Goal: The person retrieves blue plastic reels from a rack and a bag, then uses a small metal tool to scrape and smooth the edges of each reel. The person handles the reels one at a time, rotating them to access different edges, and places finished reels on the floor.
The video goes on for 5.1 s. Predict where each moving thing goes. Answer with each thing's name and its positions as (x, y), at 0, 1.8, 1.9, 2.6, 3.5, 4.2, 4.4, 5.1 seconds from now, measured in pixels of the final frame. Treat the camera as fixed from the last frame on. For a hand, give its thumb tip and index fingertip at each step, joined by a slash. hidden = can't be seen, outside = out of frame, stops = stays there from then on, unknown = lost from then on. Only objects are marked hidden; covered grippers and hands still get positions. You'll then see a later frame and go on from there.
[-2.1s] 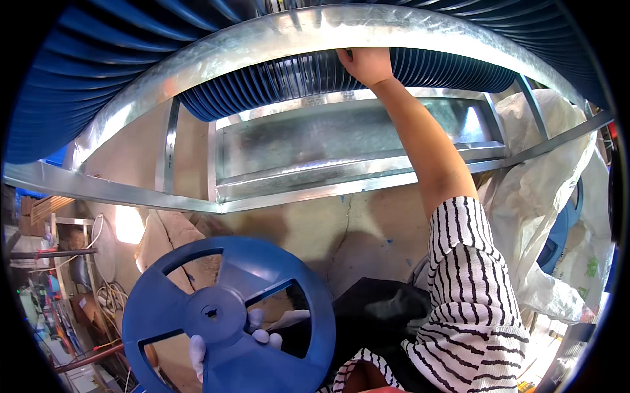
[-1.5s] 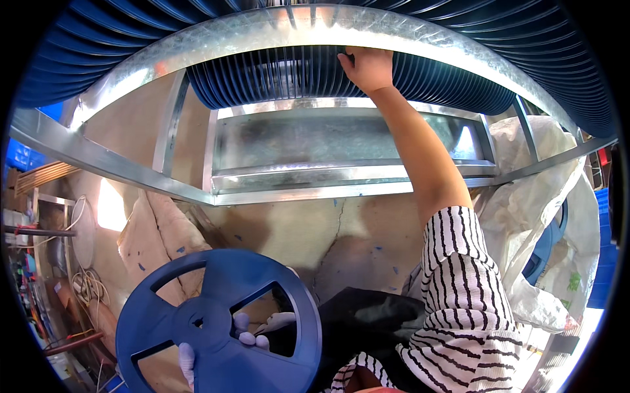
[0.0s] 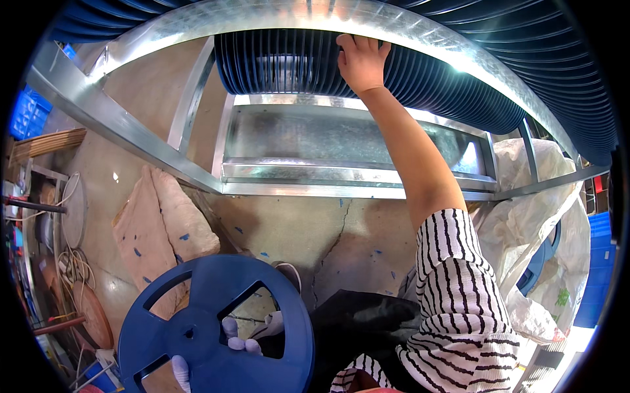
blue plastic reel: (205, 334) (203, 345) (204, 345) (211, 350) (216, 355) (220, 356) (216, 354) (214, 348)
left hand: (165, 348)/(209, 313) (175, 358)/(217, 329) (175, 359)/(215, 329) (183, 367)/(216, 335) (186, 377)/(214, 340) (193, 380)/(220, 341) (190, 379)/(220, 340) (189, 370)/(216, 329)
right hand: (343, 52)/(341, 46) (301, 48)/(296, 44) (302, 49)/(296, 44) (293, 42)/(288, 38) (277, 34)/(279, 25) (264, 29)/(268, 23) (255, 29)/(266, 18) (267, 67)/(253, 34)

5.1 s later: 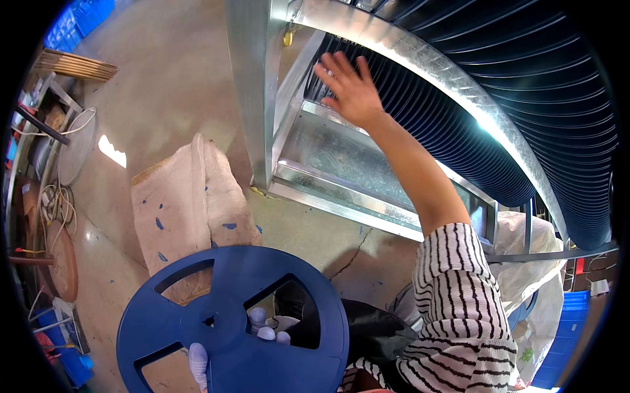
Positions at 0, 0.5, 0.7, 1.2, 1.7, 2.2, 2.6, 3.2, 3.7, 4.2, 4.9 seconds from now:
blue plastic reel: (222, 321) (224, 320) (225, 319) (234, 324) (239, 327) (351, 298) (489, 286) (538, 288) (553, 260) (549, 253) (522, 230)
left hand: (190, 336)/(229, 305) (195, 335)/(234, 306) (195, 336)/(238, 307) (193, 326)/(241, 302) (200, 325)/(251, 304) (324, 308)/(363, 297) (456, 267)/(450, 277) (506, 262)/(486, 260) (502, 284)/(485, 279) (491, 277)/(486, 271) (496, 250)/(493, 244)
right hand: (328, 93)/(327, 60) (367, 64)/(386, 45) (334, 73)/(344, 45) (331, 101)/(321, 69) (404, 98)/(437, 103) (414, 302)/(407, 261) (443, 335)/(453, 316) (512, 301)/(520, 295) (539, 254)/(543, 251) (540, 248)/(545, 244) (407, 352)/(415, 345)

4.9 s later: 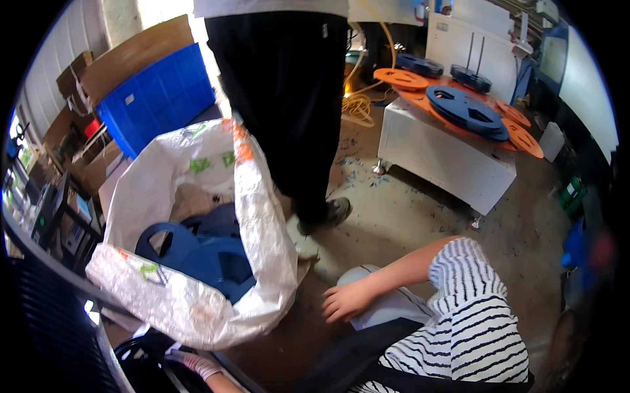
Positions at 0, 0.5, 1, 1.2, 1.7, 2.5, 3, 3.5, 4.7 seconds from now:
blue plastic reel: (146, 359) hidden hidden hidden hidden (167, 347) (167, 347) (167, 347) hidden
stack of blue plastic reels: (466, 110) (466, 110) (466, 110) (464, 120) (493, 84) hidden hidden hidden hidden
left hand: (175, 338)/(172, 336) (243, 362)/(229, 367) outside/(370, 380) outside (519, 386)/(501, 391) unknown
right hand: (345, 323)/(332, 323) (399, 309)/(396, 302) (479, 171)/(474, 143) (483, 164)/(478, 158) (508, 125)/(502, 124) unknown

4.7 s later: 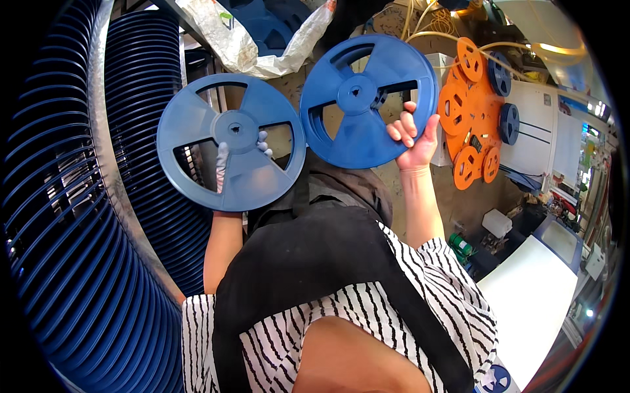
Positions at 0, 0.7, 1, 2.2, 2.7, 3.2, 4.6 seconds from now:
stack of blue plastic reels: (232, 140) (238, 138) (250, 138) (241, 132) (241, 131) (238, 133) (236, 115)
blue plastic reel: (366, 100) (355, 102) (357, 122) (294, 42) (293, 42) (288, 42) (401, 84)
left hand: (223, 141)/(254, 127) (231, 158)/(266, 140) (239, 154)/(271, 138) (262, 158)/(280, 139) (266, 161)/(281, 137) (264, 160)/(279, 139) (209, 149)/(246, 129)
right hand: (439, 113)/(406, 103) (403, 113)/(388, 101) (405, 132)/(390, 122) (262, 86)/(270, 66) (258, 86)/(265, 66) (254, 88)/(259, 67) (468, 134)/(448, 118)

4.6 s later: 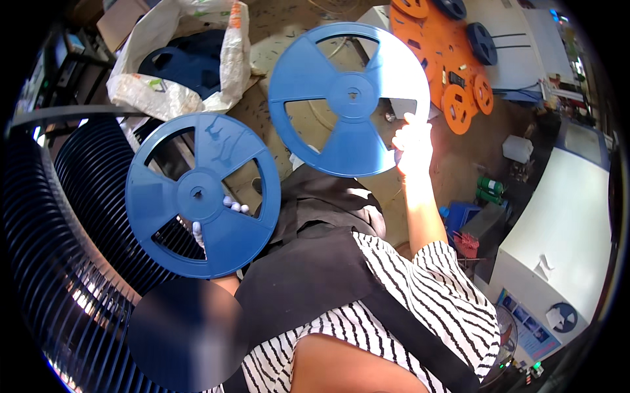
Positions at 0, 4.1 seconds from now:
stack of blue plastic reels: (202, 195) (230, 200)
right hand: (429, 124)/(405, 115) (214, 191)/(214, 194)

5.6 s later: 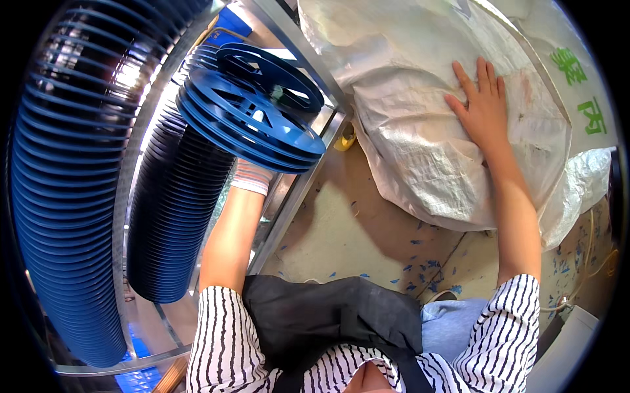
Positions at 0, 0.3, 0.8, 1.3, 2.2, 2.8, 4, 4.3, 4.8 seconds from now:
blue plastic reel: (274, 75) (274, 75) (274, 75) (274, 75) (274, 75) (264, 77) (264, 61) stops
stack of blue plastic reels: (251, 120) (250, 109) (271, 83) (280, 76) (266, 110) (259, 126) (268, 85) (256, 84) (267, 81)
large white woven bag: (468, 118) (462, 114) (454, 108) (460, 86) (465, 97) (465, 97) (462, 99) stops
left hand: (262, 121)/(272, 115) (251, 107)/(265, 99) (275, 81)/(286, 80) (285, 77)/(295, 70) (270, 99)/(284, 93) (270, 109)/(292, 95) (277, 76)/(286, 75) (269, 70)/(278, 70) (274, 71)/(285, 68)

